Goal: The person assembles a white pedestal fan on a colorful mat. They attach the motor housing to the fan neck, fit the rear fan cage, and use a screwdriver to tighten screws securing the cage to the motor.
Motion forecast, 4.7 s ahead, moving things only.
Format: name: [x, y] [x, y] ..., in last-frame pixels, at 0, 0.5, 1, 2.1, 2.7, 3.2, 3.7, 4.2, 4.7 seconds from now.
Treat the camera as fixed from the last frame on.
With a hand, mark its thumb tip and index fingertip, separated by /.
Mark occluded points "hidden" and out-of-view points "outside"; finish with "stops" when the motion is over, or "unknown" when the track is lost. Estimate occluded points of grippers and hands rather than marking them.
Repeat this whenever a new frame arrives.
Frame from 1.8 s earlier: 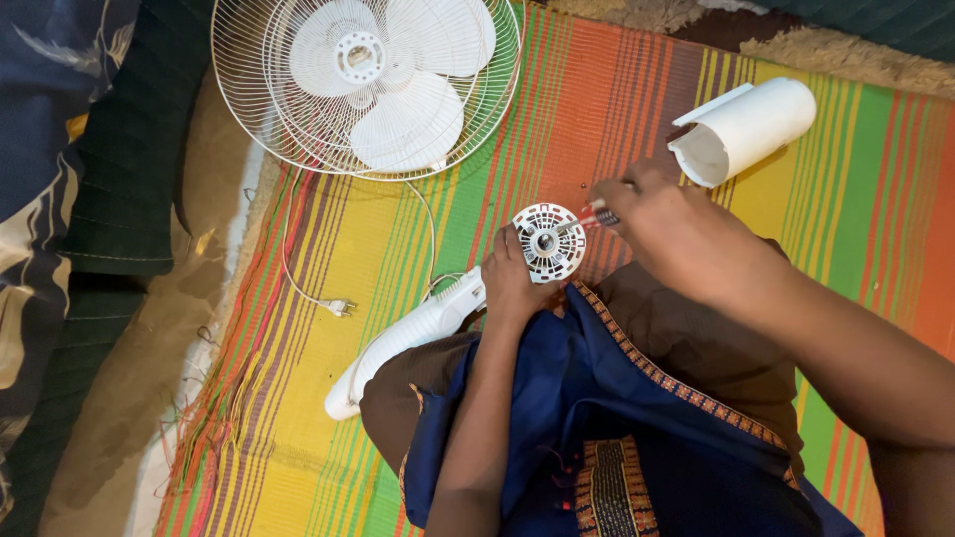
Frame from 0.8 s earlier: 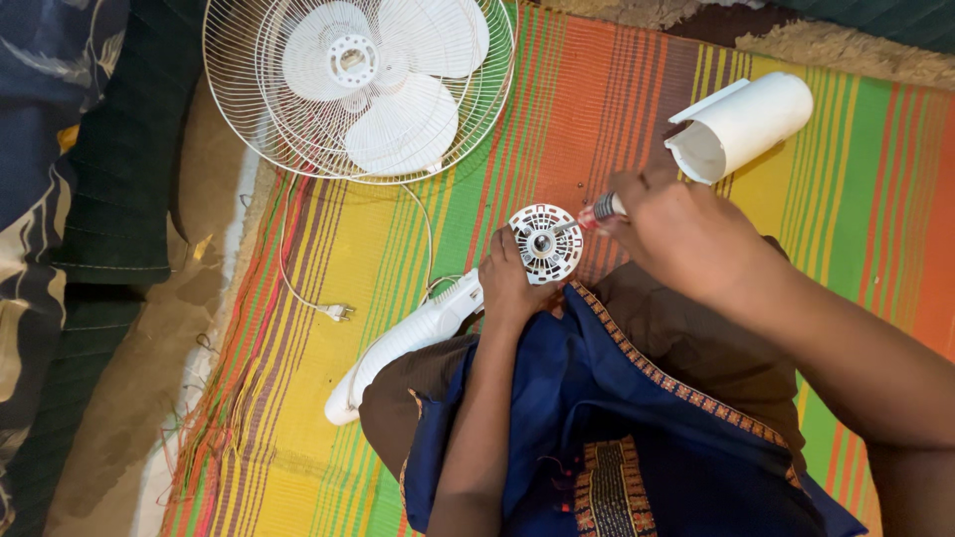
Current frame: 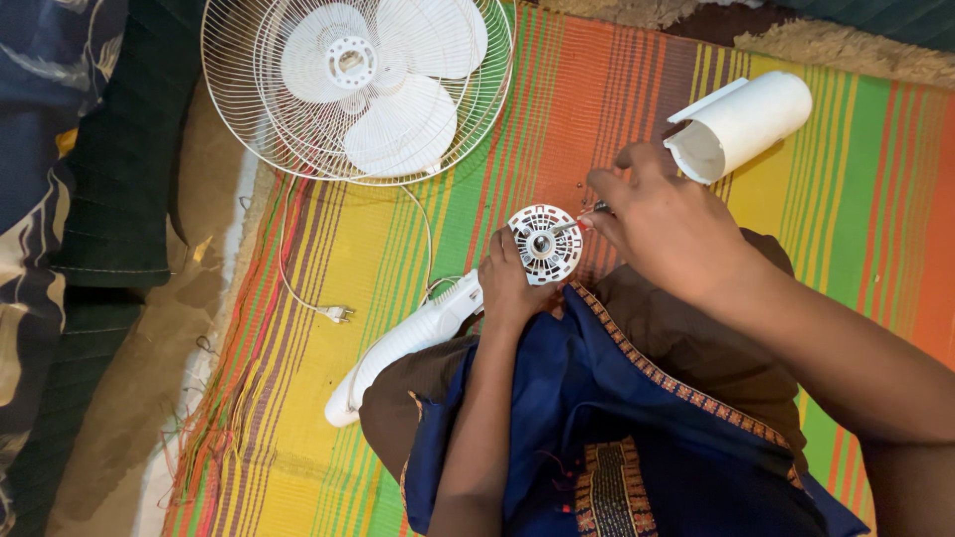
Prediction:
screwdriver with stars-and-stripes handle: [594, 213] [588, 199] [583, 195] [587, 208] [597, 199] [606, 200] [597, 201] [616, 183] [605, 192]
left hand: [556, 285]/[502, 226] [560, 288]/[506, 224] [559, 285]/[505, 220] [556, 282]/[510, 218] [558, 280]/[509, 215] [554, 281]/[516, 213] [555, 279]/[523, 219] [555, 278]/[530, 227] [555, 277]/[523, 220]
right hand: [589, 225]/[602, 185] [577, 193]/[612, 170] [586, 203]/[585, 157] [591, 229]/[604, 182] [585, 194]/[618, 163] [601, 208]/[649, 183] [593, 194]/[632, 173] [624, 190]/[651, 159] [616, 200]/[635, 162]

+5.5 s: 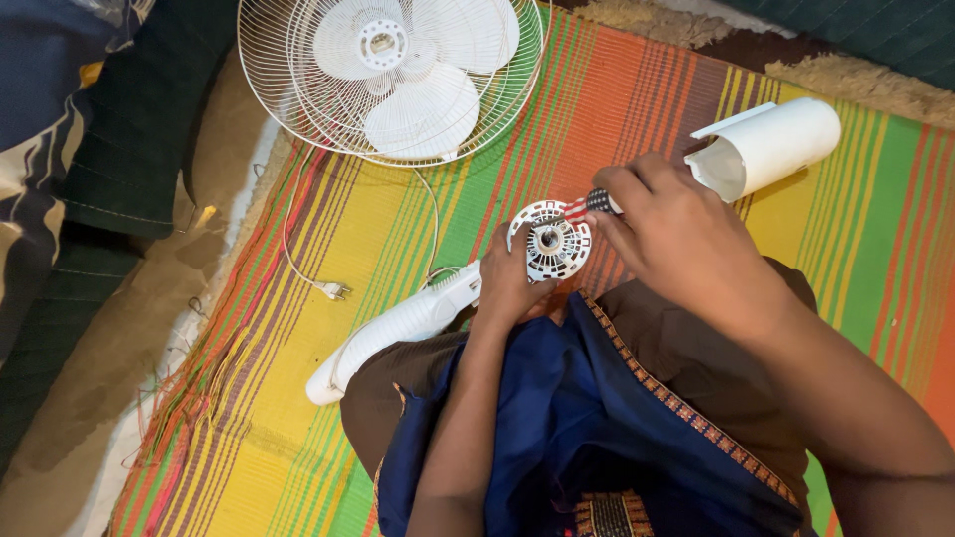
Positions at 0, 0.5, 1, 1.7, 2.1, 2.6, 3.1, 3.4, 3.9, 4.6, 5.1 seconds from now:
screwdriver with stars-and-stripes handle: [585, 206] [574, 200] [576, 203] [557, 217] [561, 207] [555, 196] [548, 188] [556, 180] [566, 176] [564, 182] [546, 184]
left hand: [555, 285]/[524, 222] [555, 285]/[527, 222] [553, 285]/[525, 222] [553, 285]/[529, 221] [553, 286]/[527, 222] [553, 282]/[520, 219] [556, 282]/[519, 215] [557, 281]/[524, 218] [555, 279]/[527, 222] [560, 273]/[513, 212] [560, 260]/[517, 214]
right hand: [596, 220]/[606, 185] [581, 217]/[590, 178] [583, 221]/[588, 183] [547, 239]/[559, 196] [547, 218]/[579, 193] [527, 193]/[553, 180] [538, 201]/[562, 167] [529, 182]/[576, 160] [536, 199]/[550, 172] [539, 180]/[580, 160] [503, 185]/[535, 164]

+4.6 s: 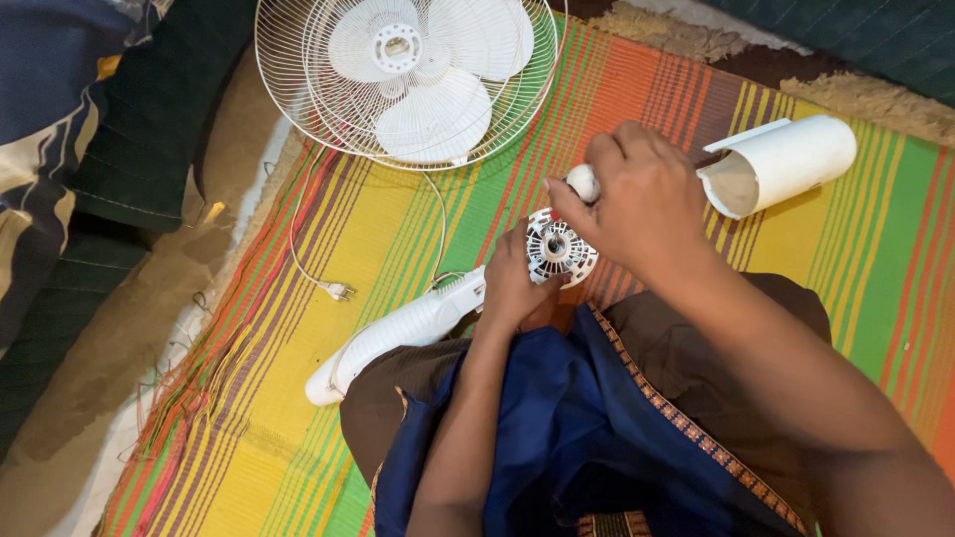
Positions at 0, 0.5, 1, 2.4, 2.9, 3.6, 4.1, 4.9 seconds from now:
screwdriver with stars-and-stripes handle: [576, 189] [557, 191] [561, 194] [539, 197] [497, 204] [560, 200] [555, 198] [536, 198]
left hand: [567, 280]/[522, 217] [566, 267]/[526, 219] [550, 262]/[523, 217] [532, 243]/[529, 220] [525, 235]/[528, 229] [520, 236]/[518, 225] [573, 226]/[529, 180] [554, 203]/[525, 168]
right hand: [550, 187]/[592, 169] [515, 190]/[548, 171] [536, 197]/[576, 164] [511, 213]/[534, 163] [574, 222]/[561, 200] [548, 226]/[541, 226] [552, 235]/[539, 227] [564, 229]/[566, 233]

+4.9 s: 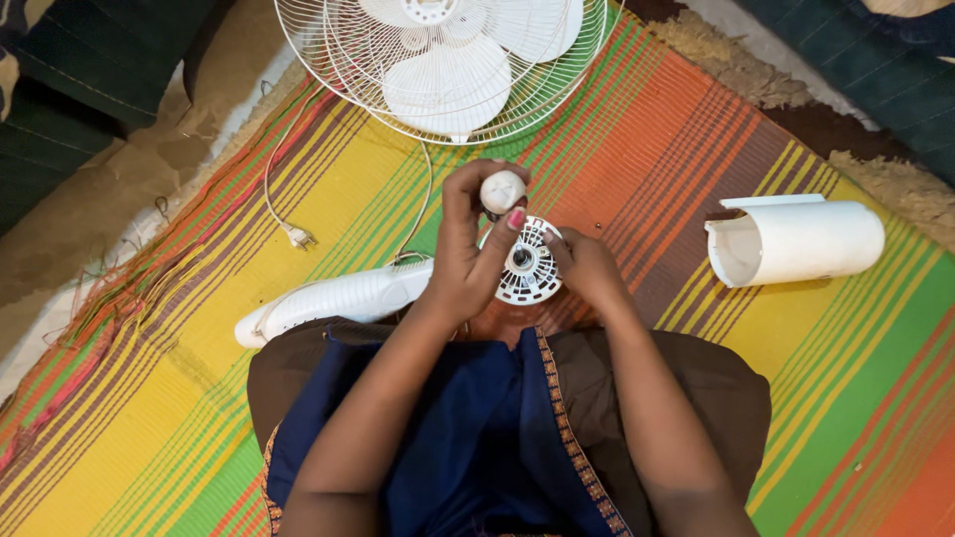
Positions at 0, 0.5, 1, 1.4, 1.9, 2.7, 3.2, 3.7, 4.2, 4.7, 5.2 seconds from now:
screwdriver with stars-and-stripes handle: [503, 201] [489, 193] [498, 183] [504, 186] [503, 188] [496, 180] [483, 192] [491, 191] [500, 177] [492, 183] [494, 184]
left hand: [520, 213]/[500, 165] [498, 218]/[481, 166] [507, 204]/[501, 163] [516, 208]/[510, 162] [521, 214]/[507, 166] [508, 209]/[497, 169] [499, 208]/[471, 188] [509, 222]/[482, 168] [517, 219]/[494, 161] [494, 206]/[468, 171] [493, 212]/[465, 173]
right hand: [548, 236]/[551, 240] [559, 237]/[560, 239] [563, 241]/[563, 243] [561, 241]/[561, 242] [561, 241]/[560, 243] [557, 243]/[557, 247] [555, 245]/[559, 252] [551, 244]/[557, 252] [552, 243]/[561, 258] stops

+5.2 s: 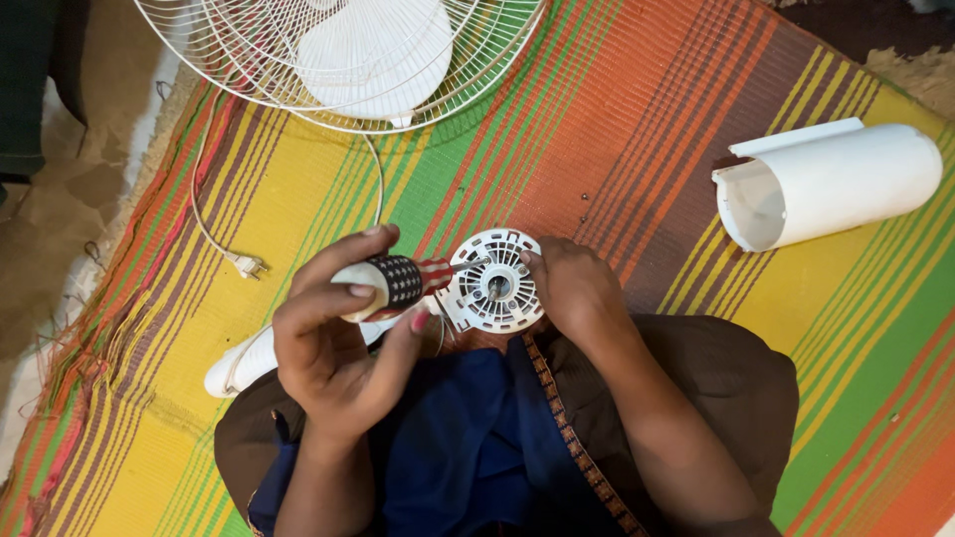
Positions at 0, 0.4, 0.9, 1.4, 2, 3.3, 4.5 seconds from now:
screwdriver with stars-and-stripes handle: [406, 280] [412, 290] [405, 303] [400, 302] [403, 300] [430, 304] [434, 313]
left hand: [417, 309]/[357, 293] [427, 320]/[368, 309] [421, 336]/[356, 332] [417, 334]/[350, 328] [423, 329]/[363, 322] [462, 335]/[411, 325] [467, 341]/[417, 334]

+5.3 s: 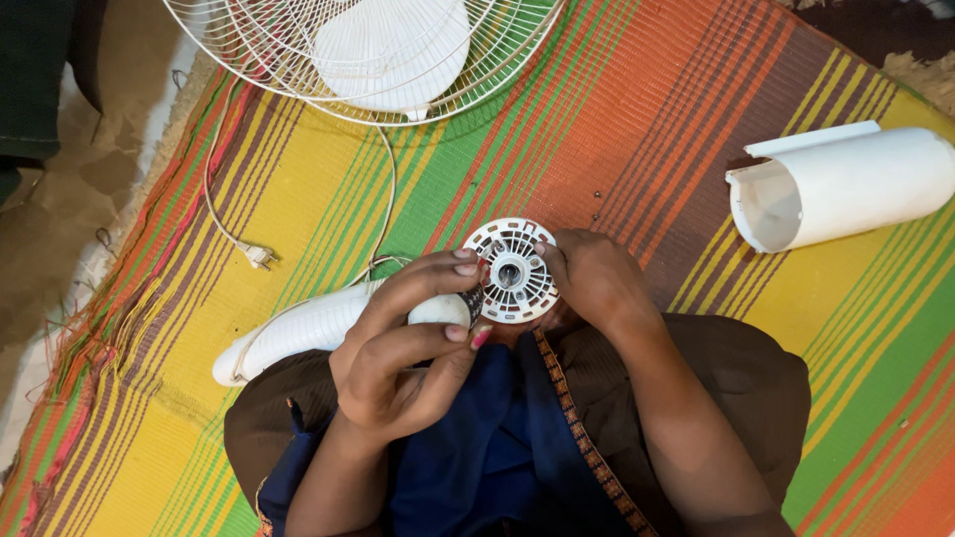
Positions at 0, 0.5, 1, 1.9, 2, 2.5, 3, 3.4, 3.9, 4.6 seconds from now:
screwdriver with stars-and-stripes handle: [461, 303] [465, 308] [470, 318] [567, 273] [580, 275] [607, 251] [712, 227] [677, 297] [662, 314] [683, 294]
white fan motor housing with neck: [509, 272] [509, 271] [509, 270] [516, 304] [516, 304] [513, 278] stops
left hand: [493, 334]/[448, 326] [500, 334]/[455, 328] [507, 338]/[470, 335] [469, 337]/[452, 287] [458, 297]/[452, 261] [492, 264]/[491, 239] [478, 249]/[482, 239] [477, 245]/[478, 233] stops
right hand: [542, 245]/[560, 254] [540, 245]/[561, 257] [542, 247]/[560, 255] [544, 292]/[566, 247] [557, 291]/[587, 246] [586, 270]/[626, 214] [695, 226]/[742, 184] [713, 349]/[670, 267] [691, 384]/[648, 302] [641, 310]/[667, 274]

